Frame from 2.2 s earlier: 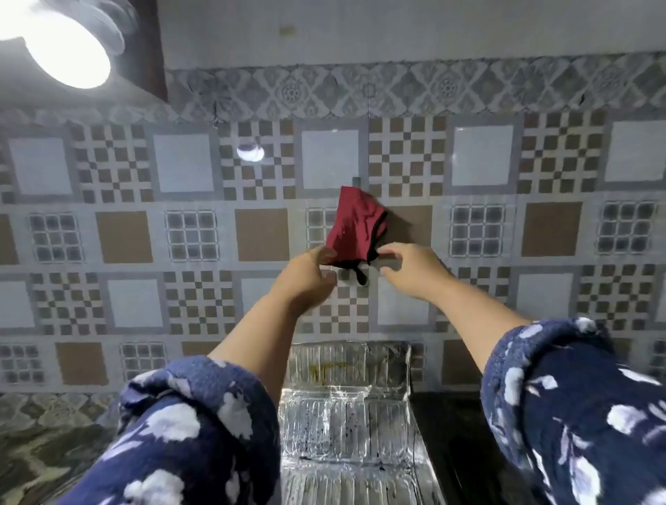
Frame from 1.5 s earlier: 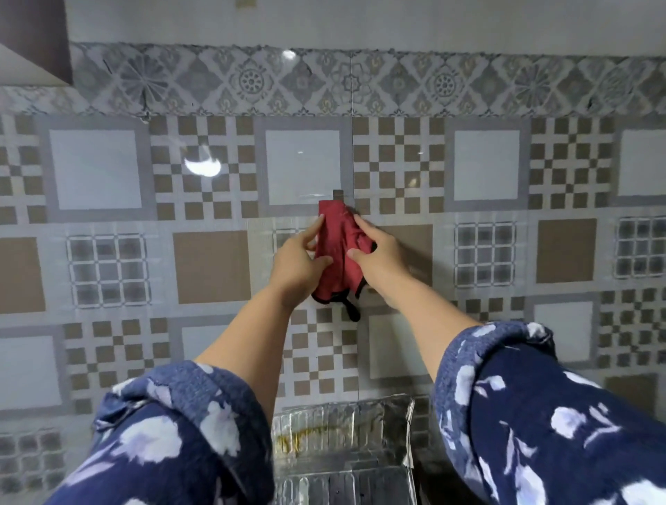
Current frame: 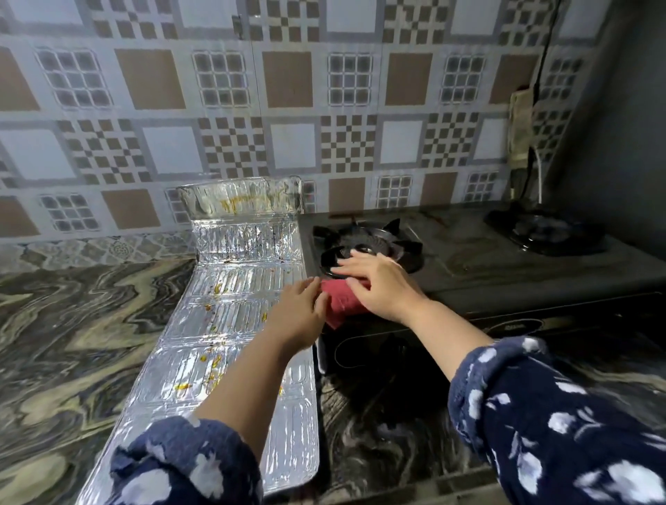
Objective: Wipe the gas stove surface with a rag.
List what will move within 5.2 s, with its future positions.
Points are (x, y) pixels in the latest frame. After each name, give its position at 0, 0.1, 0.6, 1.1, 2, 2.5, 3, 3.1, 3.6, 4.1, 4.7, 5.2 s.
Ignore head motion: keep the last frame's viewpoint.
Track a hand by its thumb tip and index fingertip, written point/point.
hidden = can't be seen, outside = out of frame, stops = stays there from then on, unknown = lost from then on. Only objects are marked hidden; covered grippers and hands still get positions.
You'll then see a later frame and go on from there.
red rag: (341, 299) (331, 303) (350, 298) (384, 292) (425, 290) (501, 279) (562, 266) (577, 262) (613, 250) (565, 263) (448, 266) (444, 250)
left hand: (328, 288)/(319, 273) (325, 300)/(320, 282) (328, 305)/(321, 282) (364, 292)/(364, 282) (403, 285)/(405, 277) (468, 276)/(471, 268) (535, 269)/(534, 259) (545, 275)/(536, 259) (553, 276)/(539, 257) (525, 267)/(525, 253) (432, 253)/(434, 241) (422, 246)/(429, 241)
right hand: (346, 278)/(330, 266) (333, 296)/(318, 285) (350, 296)/(341, 284) (379, 286)/(370, 279) (428, 285)/(413, 274) (508, 273)/(493, 263) (570, 261)/(559, 252) (574, 259)/(574, 251) (595, 249)/(616, 239) (549, 265)/(557, 252) (442, 264)/(434, 250) (435, 253)/(430, 239)

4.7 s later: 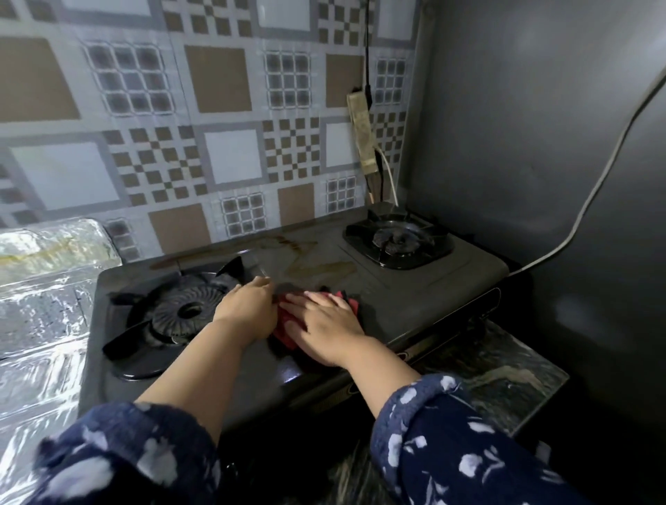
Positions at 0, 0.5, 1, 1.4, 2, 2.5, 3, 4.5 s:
red rag: (291, 320) (290, 295) (310, 264) (282, 242) (301, 255) (302, 251) (301, 229) (368, 210)
left hand: (275, 302)/(280, 282) (262, 296)/(275, 283) (285, 280)/(284, 277) (283, 266)/(273, 260) (283, 269)/(271, 264) (298, 267)/(285, 256) (318, 244)/(293, 224) (339, 239)/(316, 219)
right hand: (284, 318)/(278, 296) (280, 300)/(276, 279) (307, 260)/(306, 248) (279, 237)/(275, 229) (300, 252)/(293, 244) (303, 265)/(293, 246) (306, 235)/(289, 221) (372, 211)/(363, 203)

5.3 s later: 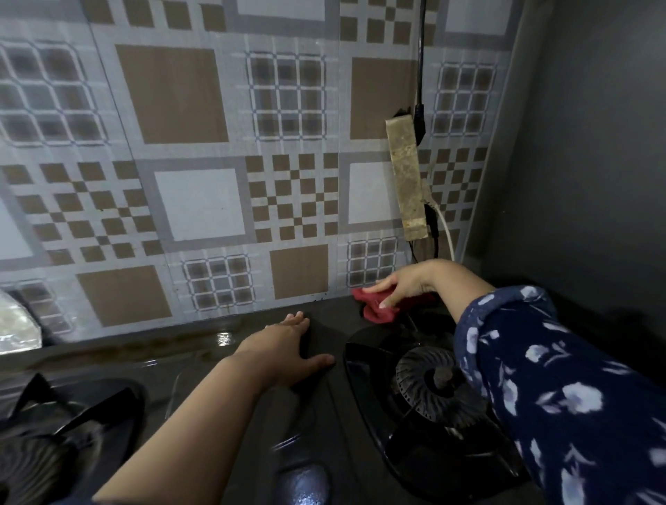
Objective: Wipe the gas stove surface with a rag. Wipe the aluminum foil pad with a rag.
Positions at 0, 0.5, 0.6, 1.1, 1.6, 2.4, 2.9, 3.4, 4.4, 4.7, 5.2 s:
red rag: (379, 302) (277, 326) (250, 334) (175, 355) (155, 360) (28, 372) outside (122, 360) outside outside hidden
left hand: (334, 357)/(312, 309) (255, 363)/(233, 323) (232, 370)/(211, 334) (108, 390)/(94, 372) (23, 435)/(31, 376) outside outside outside outside unknown
right hand: (380, 310)/(363, 293) (276, 330)/(270, 305) (246, 340)/(242, 313) (160, 369)/(167, 331) (151, 369)/(137, 345) (6, 393)/(8, 359) outside (136, 363)/(100, 359) outside unknown

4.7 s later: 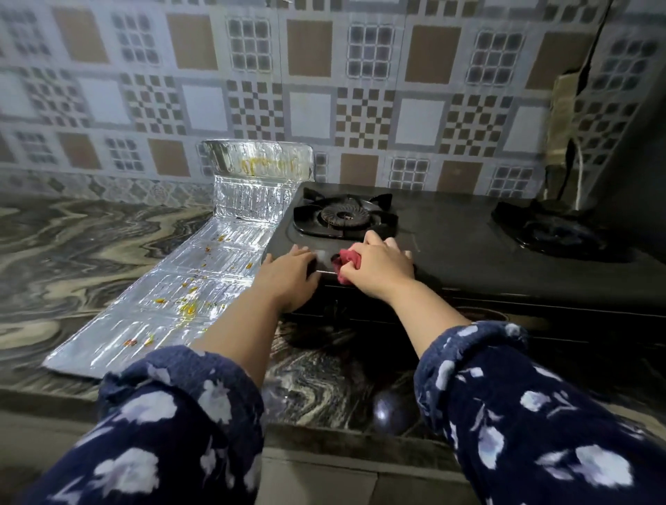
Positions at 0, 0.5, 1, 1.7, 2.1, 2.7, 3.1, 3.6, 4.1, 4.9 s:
red rag: (348, 264) (253, 356) (196, 367) (118, 367) (108, 349) (122, 333) (113, 311) (124, 320) (189, 306) (223, 295)
aluminum foil pad: (208, 266) (208, 266) (208, 266) (208, 266) (208, 266) (208, 266) (208, 266) (208, 266) (208, 266) (248, 279)
left hand: (318, 272)/(317, 254) (224, 371)/(214, 340) (155, 395)/(150, 361) (98, 369)/(79, 336) (90, 366)/(79, 338) (103, 363)/(72, 334) (106, 364)/(73, 335) (108, 367)/(76, 337) (110, 368)/(77, 337) (147, 317)/(123, 301)
right hand: (344, 264)/(348, 260) (256, 358)/(263, 361) (196, 370)/(204, 365) (114, 351)/(111, 335) (108, 351)/(97, 339) (122, 336)/(112, 324) (114, 310)/(99, 305) (124, 327)/(113, 312) (188, 309)/(193, 295) (223, 302)/(228, 284)

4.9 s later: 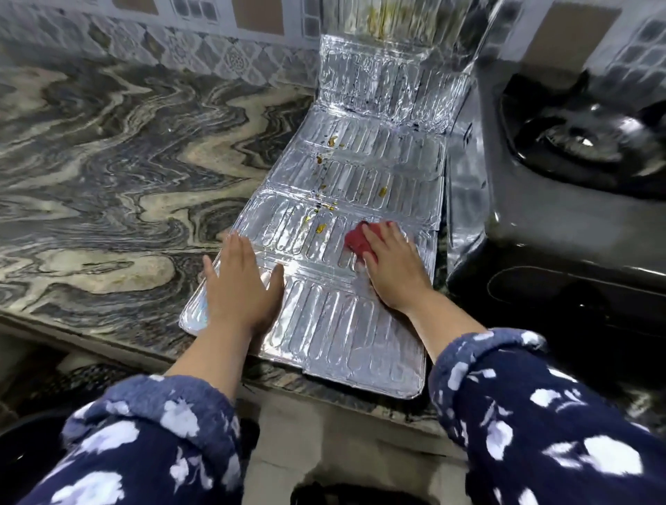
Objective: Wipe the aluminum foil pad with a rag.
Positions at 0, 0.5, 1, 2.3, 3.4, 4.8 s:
red rag: (362, 238) (352, 215) (264, 239) (245, 239) (297, 255) (336, 244)
aluminum foil pad: (354, 198) (346, 204) (334, 212) (346, 234) (340, 244) (326, 262)
left hand: (277, 263)/(240, 235) (274, 265)/(238, 235) (254, 285)/(223, 250) (238, 267)/(220, 232) (238, 276)/(214, 236) (247, 268)/(237, 239)
right hand: (366, 250)/(366, 222) (351, 226)/(356, 202) (266, 247)/(254, 232) (246, 252)/(232, 233) (299, 275)/(280, 255) (337, 261)/(324, 237)

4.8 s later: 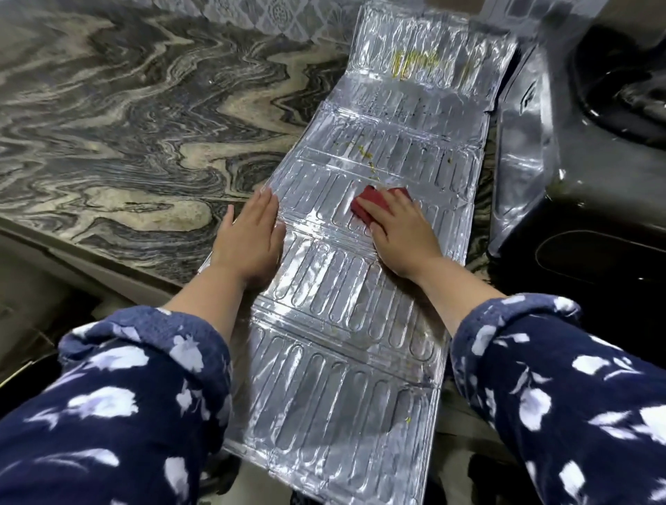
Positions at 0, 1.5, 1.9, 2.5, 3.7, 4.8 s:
red rag: (373, 204) (380, 200) (326, 203) (359, 153) (331, 148) (386, 189)
aluminum foil pad: (359, 224) (350, 233) (356, 222) (344, 218) (335, 221) (340, 232)
left hand: (281, 220)/(273, 192) (290, 229)/(265, 192) (284, 187)/(269, 158) (277, 184)/(265, 157) (258, 200)/(247, 169) (306, 181)/(287, 154)
right hand: (372, 221)/(360, 196) (377, 217)/(370, 192) (331, 220)/(311, 197) (359, 165)/(357, 143) (335, 156)/(327, 136) (377, 206)/(380, 175)

